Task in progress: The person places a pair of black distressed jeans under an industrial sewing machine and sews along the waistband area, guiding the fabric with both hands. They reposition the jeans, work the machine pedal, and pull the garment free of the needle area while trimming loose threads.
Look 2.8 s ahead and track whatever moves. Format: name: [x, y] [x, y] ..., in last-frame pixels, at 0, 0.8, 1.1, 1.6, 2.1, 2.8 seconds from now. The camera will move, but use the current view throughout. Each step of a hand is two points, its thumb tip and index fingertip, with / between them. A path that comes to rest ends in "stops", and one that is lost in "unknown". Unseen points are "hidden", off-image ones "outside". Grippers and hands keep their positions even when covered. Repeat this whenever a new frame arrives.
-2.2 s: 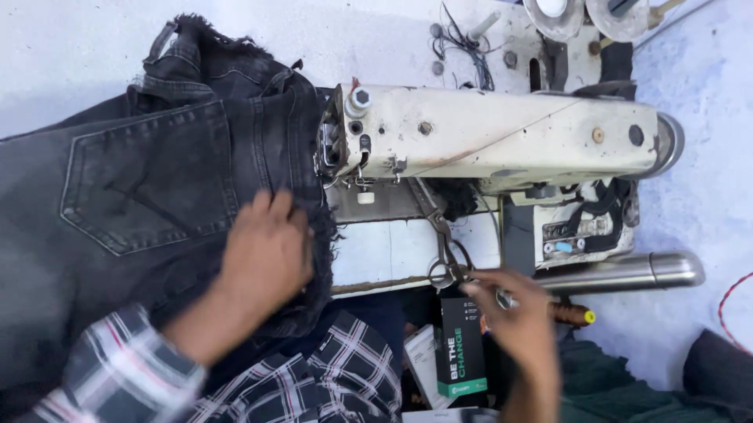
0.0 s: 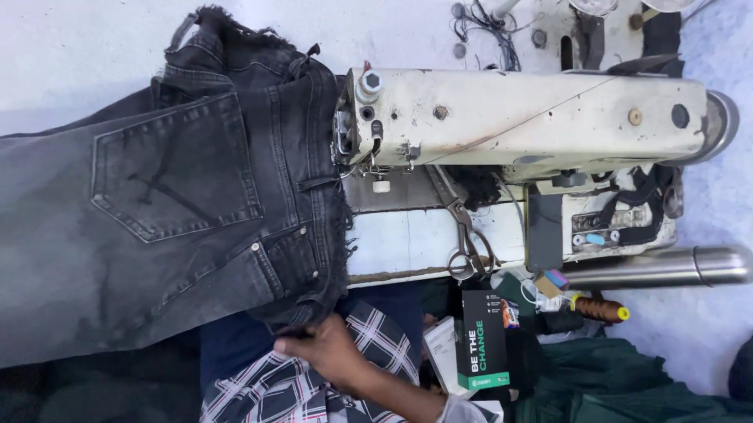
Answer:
black distressed jeans: [188, 200] [187, 244] [185, 233] [183, 237] [184, 251] [191, 250]
left hand: outside/[101, 407] [341, 285]/[319, 251] [293, 242]/[295, 235] [326, 272]/[316, 264] [322, 276]/[320, 266] [313, 223]/[327, 205]
right hand: [281, 342]/[281, 318] [301, 398]/[312, 376] [351, 263]/[329, 262] [287, 331]/[287, 288] [342, 231]/[329, 249] [336, 224]/[347, 227]

